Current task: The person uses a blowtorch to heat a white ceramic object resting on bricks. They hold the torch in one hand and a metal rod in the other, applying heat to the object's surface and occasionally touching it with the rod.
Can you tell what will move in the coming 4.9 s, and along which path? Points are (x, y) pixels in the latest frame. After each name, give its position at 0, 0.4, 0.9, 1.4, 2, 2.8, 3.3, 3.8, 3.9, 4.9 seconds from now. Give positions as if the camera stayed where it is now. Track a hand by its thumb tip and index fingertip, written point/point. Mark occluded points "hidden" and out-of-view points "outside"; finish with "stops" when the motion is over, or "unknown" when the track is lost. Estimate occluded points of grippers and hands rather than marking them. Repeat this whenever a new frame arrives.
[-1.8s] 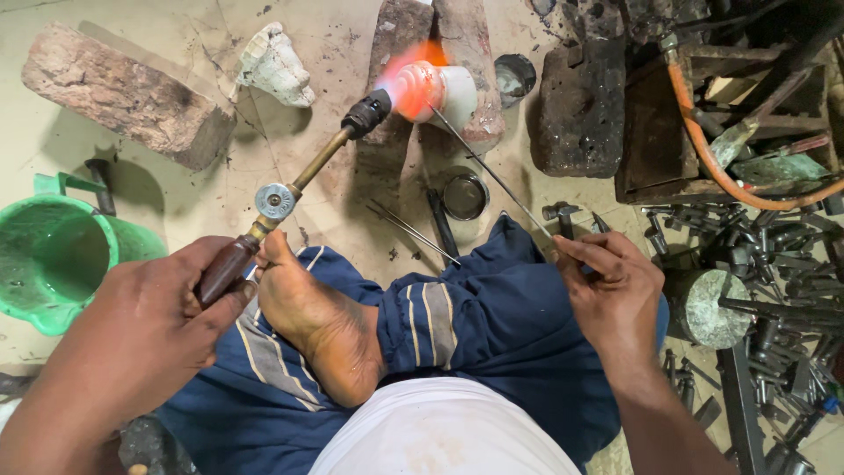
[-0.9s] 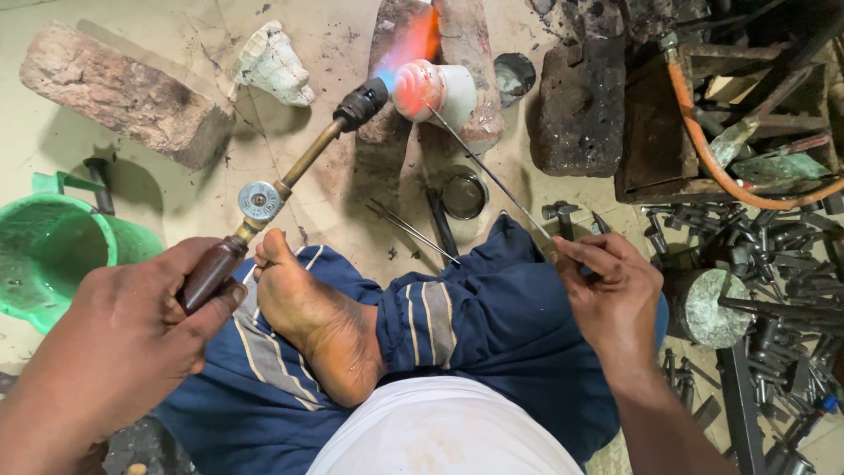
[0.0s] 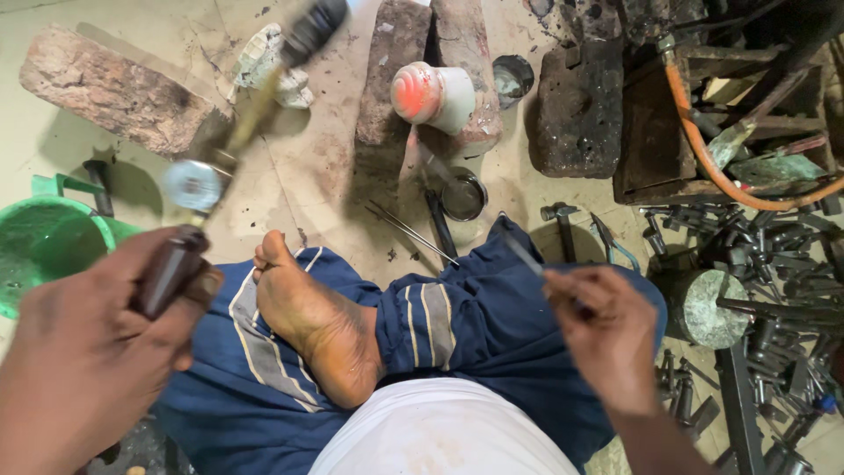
brass blowtorch with brown handle: (227, 158) (181, 174) (243, 223) (242, 227) (264, 240) (265, 242) (268, 232) (297, 222) (316, 218) (348, 208)
long thin metal rod: (498, 227) (439, 261) (437, 277) stops
long steel tweezers: (414, 234) (414, 234) (414, 234) (439, 224) (499, 173) (499, 166) (490, 135) (496, 141) (505, 140) (543, 145)
left hand: (206, 287)/(192, 249) (177, 300)/(156, 259) (209, 346)/(188, 296) (231, 336)/(191, 297) (258, 326)/(250, 274) (249, 324)/(225, 286) (245, 331)/(224, 286) (271, 319)/(256, 272) (280, 315)/(265, 266) (304, 300)/(290, 259)
right hand: (552, 290)/(547, 272) (483, 305)/(472, 286) (477, 254)/(470, 242) (449, 249)/(445, 237) (489, 193)/(484, 176) (487, 185)/(482, 170) (485, 162)/(479, 148) (501, 170)/(492, 159) (505, 168)/(496, 156) (553, 174)/(550, 164)

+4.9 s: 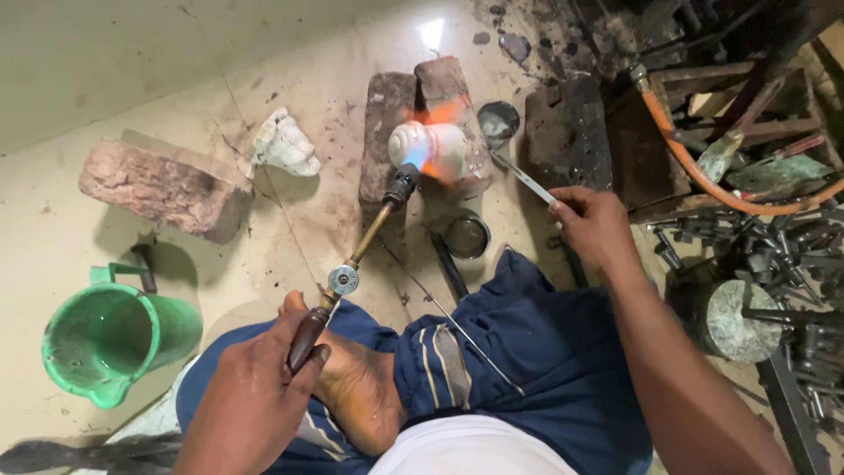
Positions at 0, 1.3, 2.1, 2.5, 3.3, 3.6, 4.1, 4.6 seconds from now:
long steel tweezers: (530, 183) (264, 311) (515, 235) (515, 230) (479, 119) stops
left hand: (323, 352)/(309, 314) (333, 351)/(316, 318) (339, 340)/(324, 323) (341, 338)/(326, 319) stops
right hand: (553, 202)/(549, 193) (335, 317)/(319, 282) (526, 233)/(535, 240) (545, 237)/(541, 225) (519, 129)/(499, 109) (516, 121)/(494, 105) (527, 129)/(498, 100) (524, 126)/(499, 101)

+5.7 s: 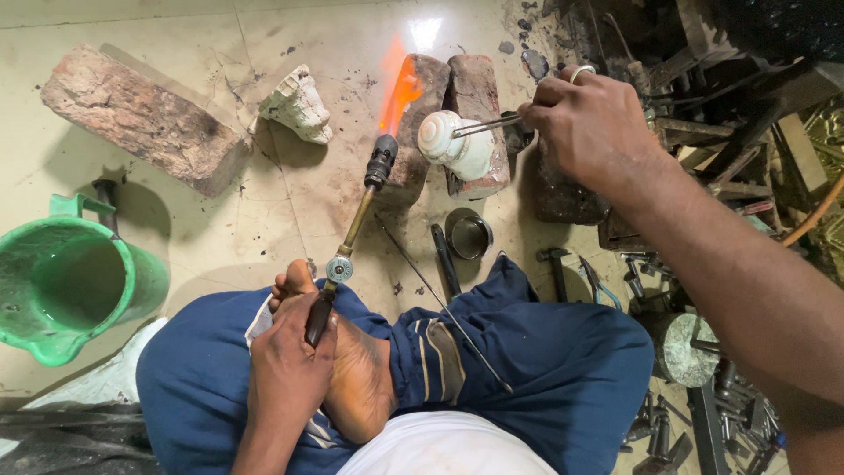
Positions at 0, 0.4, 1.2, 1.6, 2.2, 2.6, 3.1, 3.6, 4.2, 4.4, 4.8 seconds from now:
brass blowtorch with brown handle: (348, 240) (349, 240) (348, 239) (349, 240) (350, 241) (349, 240) (350, 241) (351, 239) (351, 240) (351, 240) (378, 261)
long steel tweezers: (504, 121) (499, 121) (497, 125) (496, 130) (497, 131) (495, 131) (497, 130) (497, 128) (500, 107) (498, 102) (580, 220)
left hand: (332, 318)/(316, 294) (332, 318)/(316, 294) (332, 318)/(316, 293) (332, 316)/(317, 293) (332, 316)/(315, 293) (332, 315)/(316, 291) (333, 316)/(317, 291) (332, 316)/(319, 293) (334, 315)/(318, 292) (333, 317)/(318, 294) (343, 342)/(334, 317)
right hand: (547, 131)/(524, 114) (536, 121)/(521, 113) (525, 128)/(519, 118) (525, 135)/(519, 127) (522, 138)/(517, 129) (520, 134)/(514, 128) (520, 133)/(516, 130) (519, 130)/(515, 127) (522, 108)/(517, 104) (526, 106)/(516, 95) (608, 233)/(600, 221)

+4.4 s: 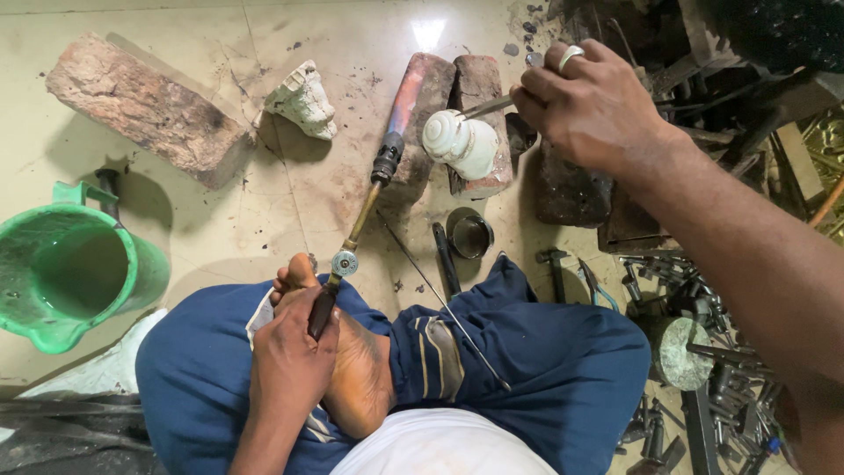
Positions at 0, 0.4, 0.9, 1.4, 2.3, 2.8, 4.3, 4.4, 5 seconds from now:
brass blowtorch with brown handle: (353, 236) (380, 258) (383, 248) (386, 245) (377, 244) (346, 238) stops
long thin metal rod: (442, 301) (442, 301) (442, 301) hidden hidden (428, 282) (545, 233) (542, 235) (537, 225)
long steel tweezers: (504, 103) (580, 222) (554, 295) (554, 295) (554, 295) (554, 295) hidden hidden hidden
left hand: (334, 312)/(319, 289) (342, 338)/(335, 313) (357, 334)/(345, 309) (350, 328)/(346, 308) (332, 334)/(326, 313) (311, 328)/(296, 293) stops
right hand: (531, 107)/(522, 97) (607, 236)/(600, 224) (420, 302)/(427, 250) (370, 255)/(375, 233) (347, 260)/(364, 246) (429, 310)/(445, 281) (579, 269)/(582, 259) (573, 269)/(574, 257) (574, 261)/(571, 246)

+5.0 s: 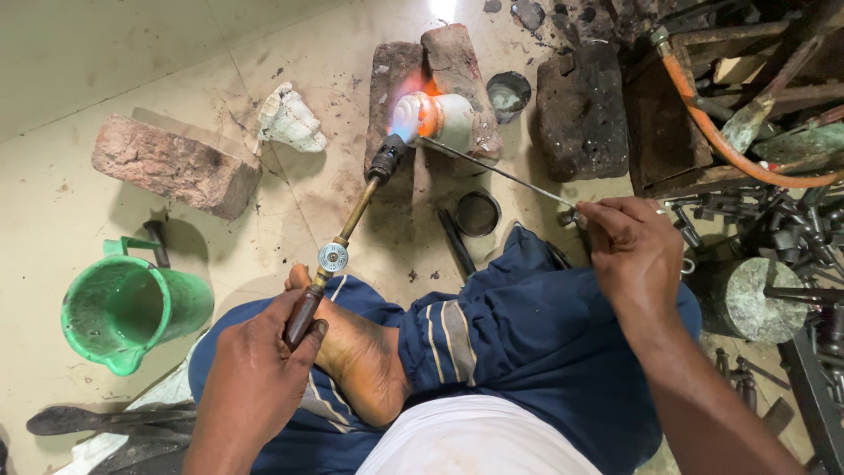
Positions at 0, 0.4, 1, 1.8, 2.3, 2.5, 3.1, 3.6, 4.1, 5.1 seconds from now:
long thin metal rod: (534, 187) (538, 179) (540, 167) (540, 168) (542, 163) (541, 165) (542, 164) (541, 165) (542, 161) (541, 155)
left hand: (321, 327)/(303, 297) (323, 326)/(308, 299) (326, 326)/(311, 295) (326, 326)/(311, 296) (326, 325)/(311, 294) (326, 324)/(310, 293) (325, 327)/(310, 293) (327, 323)/(310, 291) (327, 324)/(312, 292) (324, 320)/(303, 280)
right hand: (594, 218)/(585, 202) (600, 209)/(593, 195) (600, 199)/(599, 183) (603, 200)/(598, 184) (601, 193)/(598, 180) (604, 196)/(600, 181) (600, 195)/(597, 180) (599, 197)/(596, 182) (603, 192)/(600, 176) (602, 185)/(599, 170)

